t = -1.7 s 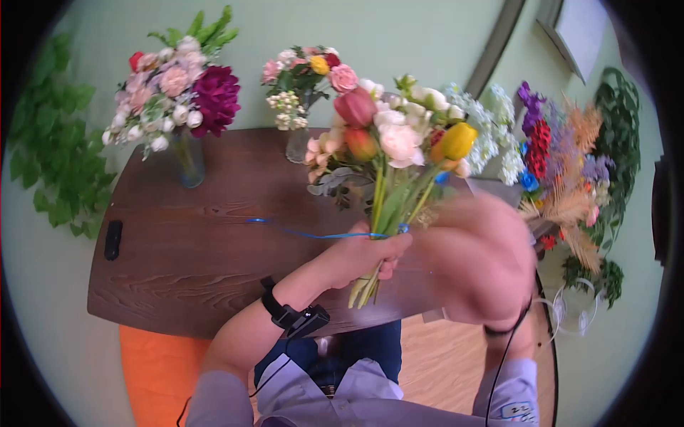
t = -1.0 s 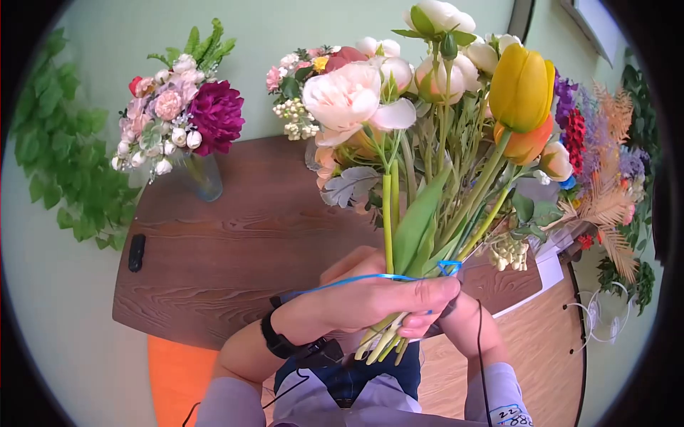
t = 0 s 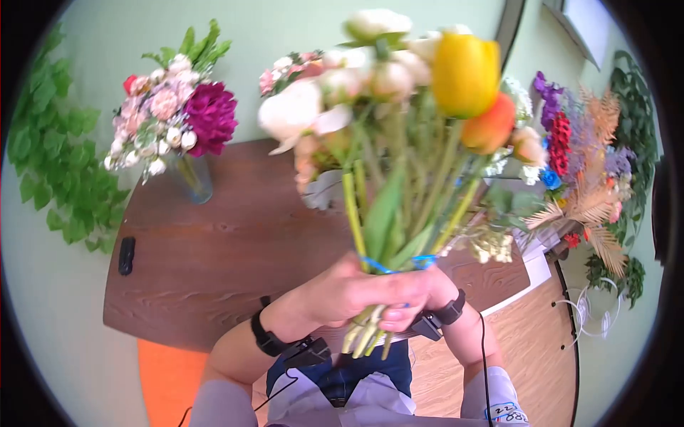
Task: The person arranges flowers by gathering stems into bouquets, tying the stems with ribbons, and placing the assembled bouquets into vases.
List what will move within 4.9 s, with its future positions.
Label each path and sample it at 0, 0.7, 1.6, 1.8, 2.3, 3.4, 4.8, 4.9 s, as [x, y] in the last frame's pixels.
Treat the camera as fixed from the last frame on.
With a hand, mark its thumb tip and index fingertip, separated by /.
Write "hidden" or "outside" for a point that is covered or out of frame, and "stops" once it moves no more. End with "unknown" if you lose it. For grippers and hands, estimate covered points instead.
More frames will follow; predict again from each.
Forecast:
mixed bouquet with tulips: [404, 165] [367, 169] [341, 161] [361, 164] [380, 172] [336, 179] [344, 187] [343, 189]
length of blue ribbon: [401, 267] [380, 239] [344, 256] hidden hidden [329, 239] [350, 262] [351, 254]
left hand: [422, 284]/[419, 289] [384, 261]/[376, 252] [373, 240]/[360, 225] [379, 248]/[366, 228] [382, 258]/[379, 245] [370, 240]/[365, 255] [371, 284]/[360, 276] [369, 277]/[355, 270]
right hand: [376, 260]/[368, 258] [432, 280]/[424, 285] [318, 303]/[313, 287] [305, 269]/[303, 254] [273, 245]/[265, 217] [430, 258]/[423, 266] [408, 264]/[401, 263] [411, 267]/[401, 267]

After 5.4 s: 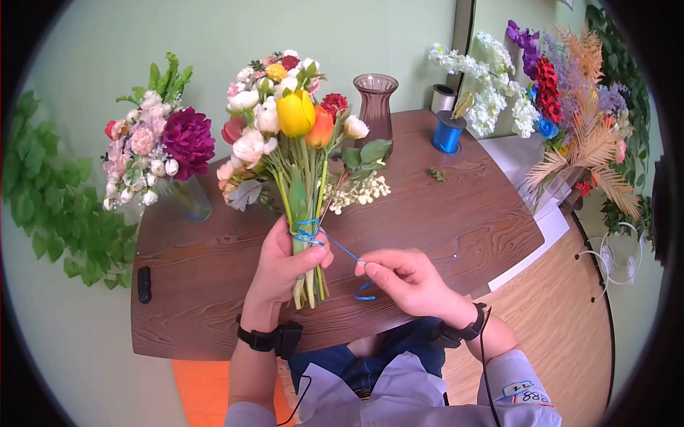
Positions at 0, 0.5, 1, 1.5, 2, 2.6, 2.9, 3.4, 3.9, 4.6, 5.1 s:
mixed bouquet with tulips: [299, 162] [299, 161] [328, 150] [316, 171] [320, 167] [267, 168] [316, 172] [310, 167] [316, 164] [305, 167] [304, 167]
length of blue ribbon: [315, 233] [312, 232] [323, 232] [315, 230] [315, 250] [304, 230] [323, 237] [327, 238] [324, 233] [313, 230] [306, 229]
left hand: [326, 248]/[318, 212] [324, 239]/[309, 208] [336, 229]/[333, 233] [324, 226]/[341, 224] [321, 257]/[354, 250] [277, 247]/[313, 234] [322, 252]/[344, 244] [343, 260]/[326, 208] [344, 251]/[328, 206] [332, 234]/[323, 212] [315, 229]/[321, 226]
right hand: [371, 270]/[359, 268] [356, 278]/[346, 275] [293, 269]/[290, 270] [245, 359]/[237, 352] [336, 254]/[319, 245] [329, 228]/[321, 229] [356, 236]/[344, 235] [325, 250]/[353, 253] [324, 240]/[347, 255] [327, 264]/[337, 270] [278, 331]/[276, 325]

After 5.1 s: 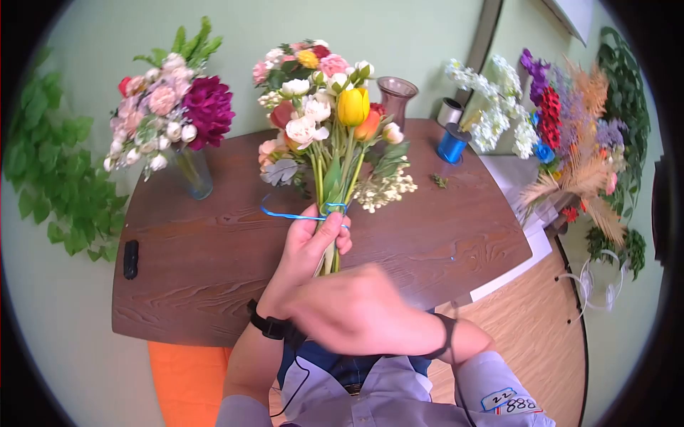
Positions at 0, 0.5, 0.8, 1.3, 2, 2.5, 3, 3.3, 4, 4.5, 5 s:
mixed bouquet with tulips: [333, 152] [345, 151] [335, 151] [339, 155] [336, 154] [327, 153] [316, 149] [309, 145] [315, 148] [325, 150] [332, 152]
length of blue ribbon: [326, 213] [332, 227] [321, 232] [330, 219] [328, 225] [324, 225] [316, 222] [318, 220] [323, 222] [329, 228] [331, 224]
left hand: [337, 213]/[341, 212] [330, 234]/[366, 216] [309, 236]/[337, 247] [328, 228]/[347, 229] [333, 245]/[341, 210] [326, 243]/[337, 213] [319, 243]/[331, 209] [323, 237]/[331, 208] [330, 238]/[331, 205] [333, 251]/[346, 211] [343, 241]/[345, 206]
right hand: [303, 312]/[300, 306] [343, 249]/[293, 226] [323, 262]/[280, 243] [357, 224]/[345, 225] [356, 213]/[351, 212] [355, 214]/[350, 214] [359, 235]/[369, 217] [339, 243]/[346, 230] [344, 243]/[348, 232] [356, 219]/[348, 214] [343, 209]/[344, 207]

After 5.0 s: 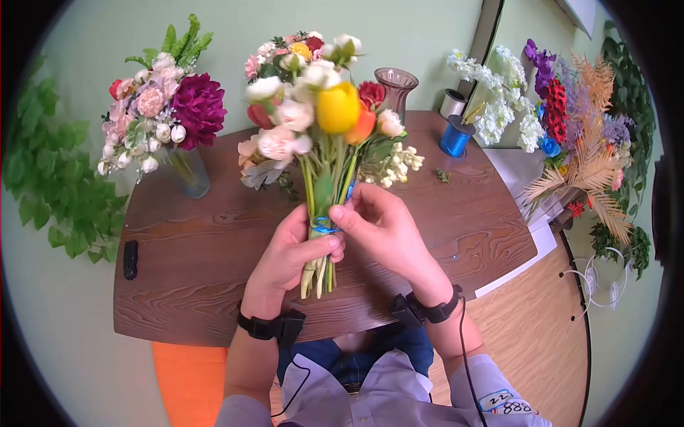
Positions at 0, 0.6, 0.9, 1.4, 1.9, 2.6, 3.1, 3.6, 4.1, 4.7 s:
mixed bouquet with tulips: [324, 149] [352, 142] [375, 147] [365, 136] [349, 135] [319, 128] [320, 132] [325, 130] [340, 130] [331, 125]
length of blue ribbon: [324, 225] [338, 228] [360, 225] [348, 216] [332, 212] [312, 207] [312, 206] [323, 216] [316, 213] [311, 213]
left hand: [336, 244]/[339, 206] [354, 240]/[348, 201] [328, 230]/[342, 211] [360, 232]/[362, 220] [344, 221]/[347, 221] [296, 206]/[331, 217] [296, 208]/[325, 218] [341, 244]/[345, 225] [322, 238]/[334, 205] [315, 237]/[336, 209]
right hand: [336, 210]/[337, 207] [327, 191]/[326, 185] [354, 176]/[346, 193] [345, 172]/[333, 177] [328, 167]/[323, 171] [358, 193]/[350, 181] [342, 202]/[338, 202] [354, 195]/[348, 199] [368, 206]/[360, 212] [369, 192]/[361, 199]

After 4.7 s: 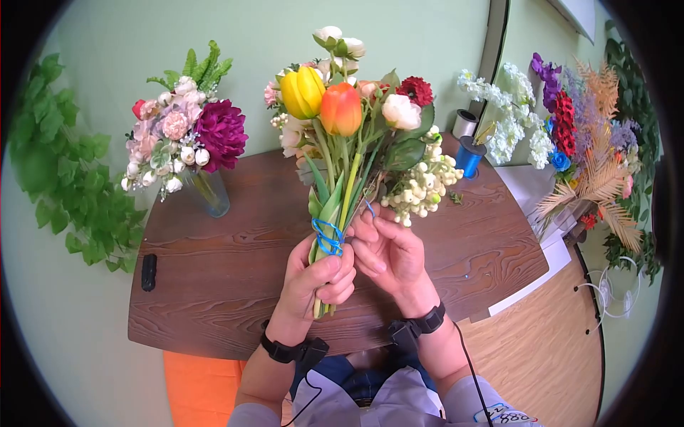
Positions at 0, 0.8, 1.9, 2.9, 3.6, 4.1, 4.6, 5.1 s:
mixed bouquet with tulips: [347, 155] [357, 160] [361, 166] [354, 166] [339, 168] [349, 168] [357, 170] [363, 172]
length of blue ribbon: [329, 236] [340, 234] [339, 229] [340, 227] [334, 231] [341, 236] [343, 241] [346, 244]
left hand: [333, 258]/[352, 233] [348, 258]/[358, 236] [331, 235]/[350, 229] [338, 233]/[349, 234] [331, 230]/[342, 233] [334, 234]/[348, 233] [340, 238]/[352, 240] [342, 236]/[357, 241]
right hand: [382, 217]/[375, 224] [360, 234]/[368, 237] [374, 238]/[373, 245] [365, 230]/[366, 217] [356, 238]/[358, 234] [373, 230]/[377, 222] [363, 239]/[360, 230] [369, 244]/[362, 232]

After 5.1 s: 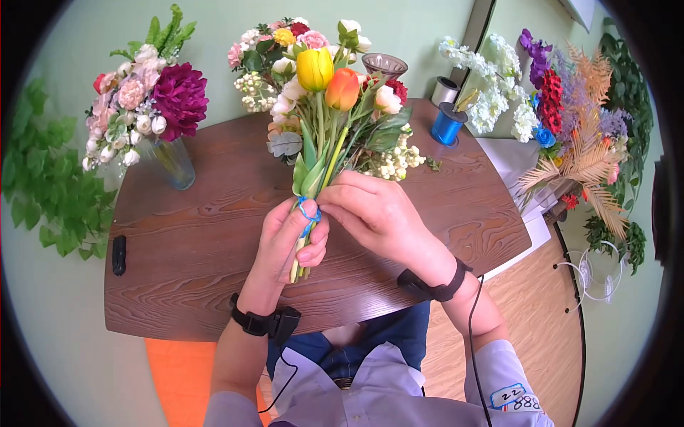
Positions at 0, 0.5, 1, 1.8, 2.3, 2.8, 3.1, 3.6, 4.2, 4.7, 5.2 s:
mixed bouquet with tulips: [329, 130] [332, 132] [334, 133] [337, 139] [313, 134] [297, 127] [292, 128] [284, 127] [278, 130] [287, 131] [295, 131]
left hand: [306, 201]/[324, 207] [303, 200]/[324, 209] [309, 201]/[329, 209] [313, 205]/[332, 212] [298, 197]/[322, 206] [293, 200]/[312, 200] [293, 199]/[310, 196] [292, 198]/[310, 195] [291, 203]/[309, 194] [284, 198]/[312, 199] [291, 198]/[317, 200]
right hand: [336, 211]/[327, 197] [333, 205]/[330, 197] [339, 200]/[342, 193] [343, 211]/[339, 199] [343, 247]/[348, 239] [310, 237]/[321, 229] [305, 233]/[316, 227] [304, 237]/[316, 230] [311, 225]/[324, 228] [341, 227]/[349, 228] [369, 199]/[367, 205]

